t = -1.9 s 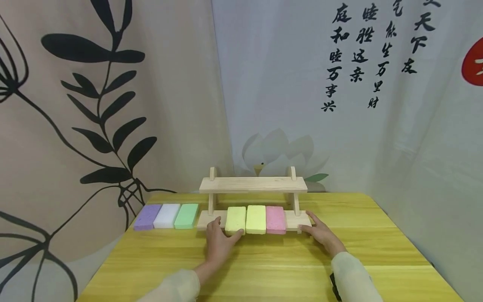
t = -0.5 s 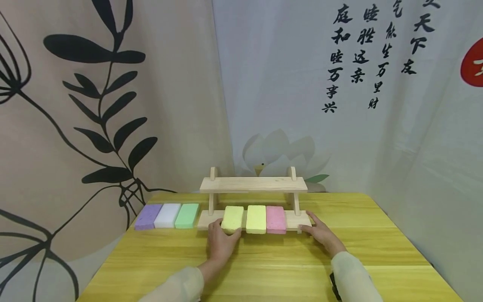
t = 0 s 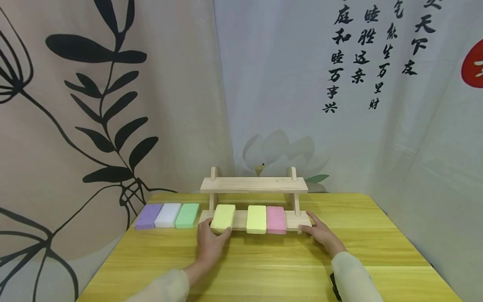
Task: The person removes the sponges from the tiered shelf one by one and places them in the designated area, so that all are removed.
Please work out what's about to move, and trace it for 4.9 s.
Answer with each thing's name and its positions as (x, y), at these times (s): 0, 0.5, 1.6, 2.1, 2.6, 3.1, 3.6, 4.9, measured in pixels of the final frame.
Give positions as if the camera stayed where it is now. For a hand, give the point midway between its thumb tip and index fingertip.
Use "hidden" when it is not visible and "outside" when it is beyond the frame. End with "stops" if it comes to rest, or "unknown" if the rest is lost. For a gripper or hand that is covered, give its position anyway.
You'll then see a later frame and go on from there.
yellow sponge: (223, 217) (202, 218) (178, 234) (178, 239) (179, 242) stops
left hand: (218, 223) (197, 225) (172, 239) (172, 242) (169, 243) (172, 236) (192, 227) (251, 225)

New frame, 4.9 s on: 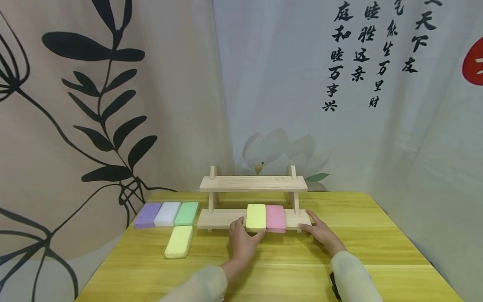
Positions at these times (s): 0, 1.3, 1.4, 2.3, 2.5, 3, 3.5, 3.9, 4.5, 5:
yellow sponge: (256, 217) (252, 217) (251, 216) (240, 214) (235, 215) (219, 214) (204, 212) (187, 215) (162, 224) (156, 232)
left hand: (250, 224) (248, 222) (247, 222) (235, 220) (231, 221) (214, 219) (198, 217) (180, 221) (154, 229) (149, 237)

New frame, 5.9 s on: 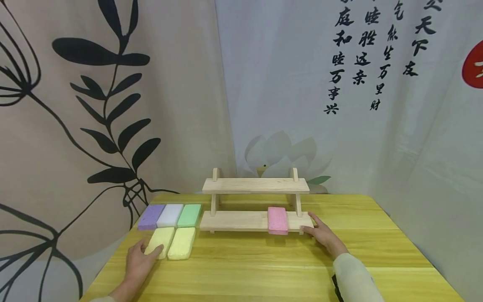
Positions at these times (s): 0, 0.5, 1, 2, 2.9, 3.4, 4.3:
left hand: (149, 242) (148, 234) (168, 223) (237, 216) (271, 223) (277, 225) (271, 224)

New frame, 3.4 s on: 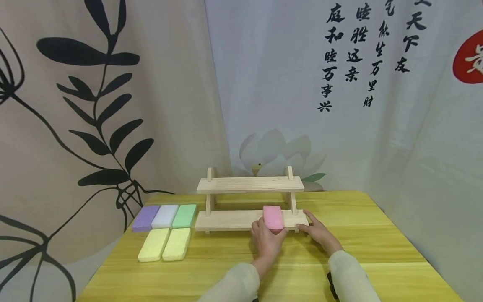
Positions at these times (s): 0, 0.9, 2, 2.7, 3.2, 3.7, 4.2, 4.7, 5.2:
pink sponge: (273, 218) (270, 217) (237, 217) (208, 217) (189, 216) (169, 218) (149, 224) (131, 234) (129, 239)
left hand: (272, 223) (266, 223) (231, 223) (201, 222) (183, 222) (161, 224) (140, 230) (123, 238) (121, 245)

